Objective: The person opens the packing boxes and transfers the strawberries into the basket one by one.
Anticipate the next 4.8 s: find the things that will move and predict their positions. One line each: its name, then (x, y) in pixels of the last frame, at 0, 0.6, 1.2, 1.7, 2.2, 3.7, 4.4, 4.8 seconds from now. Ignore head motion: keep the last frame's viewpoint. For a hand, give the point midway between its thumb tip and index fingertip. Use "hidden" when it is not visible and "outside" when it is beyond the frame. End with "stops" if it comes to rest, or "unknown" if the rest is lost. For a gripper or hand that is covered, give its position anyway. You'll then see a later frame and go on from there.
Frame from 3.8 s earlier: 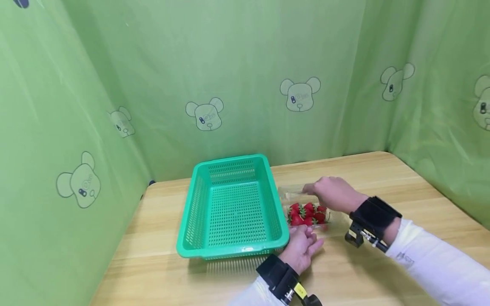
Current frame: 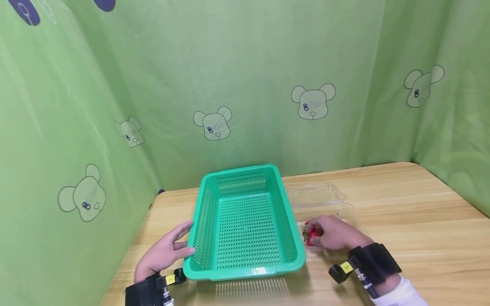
red strawberry: (312, 235) (313, 235) (314, 232) (318, 226) (319, 224) (315, 220) (312, 217) (308, 215)
right hand: (319, 237) (319, 235) (321, 230) (321, 225) (323, 222) (322, 217) (319, 214) (316, 211)

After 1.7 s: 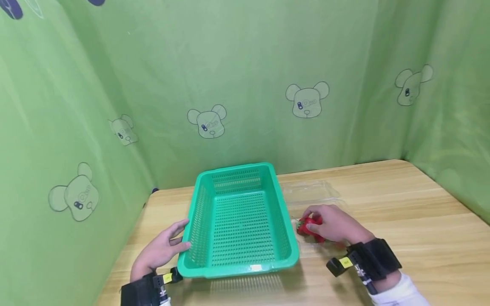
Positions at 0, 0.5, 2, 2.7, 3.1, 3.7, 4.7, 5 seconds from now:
red strawberry: (312, 224) (313, 222) (309, 218) (306, 214) (302, 212) (299, 209) (291, 207) (289, 209)
right hand: (315, 222) (317, 219) (316, 214) (313, 211) (310, 209) (306, 207) (299, 205) (296, 205)

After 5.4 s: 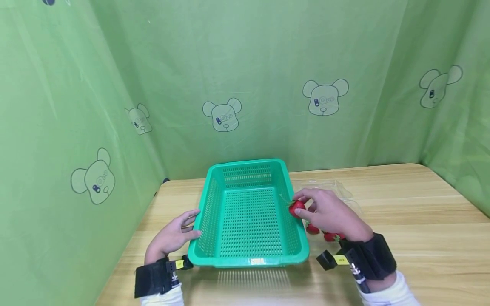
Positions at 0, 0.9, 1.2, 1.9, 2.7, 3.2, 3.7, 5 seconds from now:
red strawberry: (297, 208) (291, 213) (290, 215) (287, 221) (285, 227) (285, 228) (237, 245) (237, 245)
right hand: (304, 206) (297, 211) (297, 213) (294, 219) (291, 226) (292, 226) (293, 222) (314, 211)

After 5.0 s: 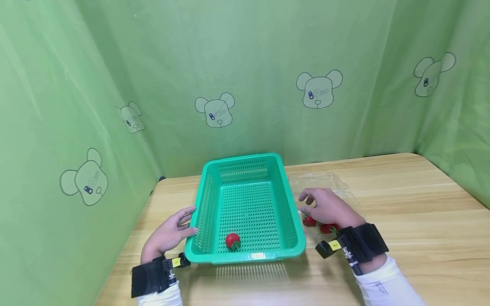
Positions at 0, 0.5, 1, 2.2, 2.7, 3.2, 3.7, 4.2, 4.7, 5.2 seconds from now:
red strawberry: (309, 220) (309, 220) (309, 220) (307, 218) (306, 217) (305, 216) (306, 216) (305, 216) (307, 214) (309, 210)
right hand: (310, 204) (313, 212) (313, 215) (313, 217) (313, 219) (312, 218) (311, 219) (313, 220) (312, 217) (313, 210)

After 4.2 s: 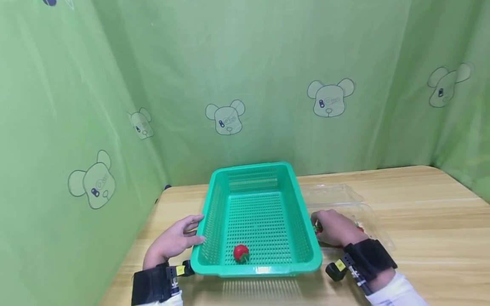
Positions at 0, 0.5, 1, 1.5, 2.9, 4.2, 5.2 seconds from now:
red strawberry: (318, 227) (320, 225) (323, 220) (324, 220) (321, 213) (320, 206) (311, 205)
right hand: (327, 232) (325, 228) (327, 221) (328, 221) (327, 211) (326, 203) (318, 206)

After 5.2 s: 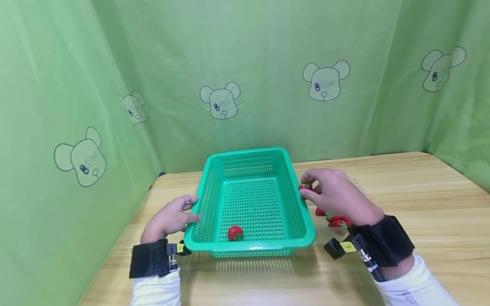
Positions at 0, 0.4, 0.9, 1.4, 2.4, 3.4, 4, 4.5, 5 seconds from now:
red strawberry: (305, 189) (300, 190) (298, 192) (296, 195) (232, 233) stops
right hand: (312, 188) (307, 191) (304, 193) (301, 195) (316, 183) (326, 200) (329, 210) stops

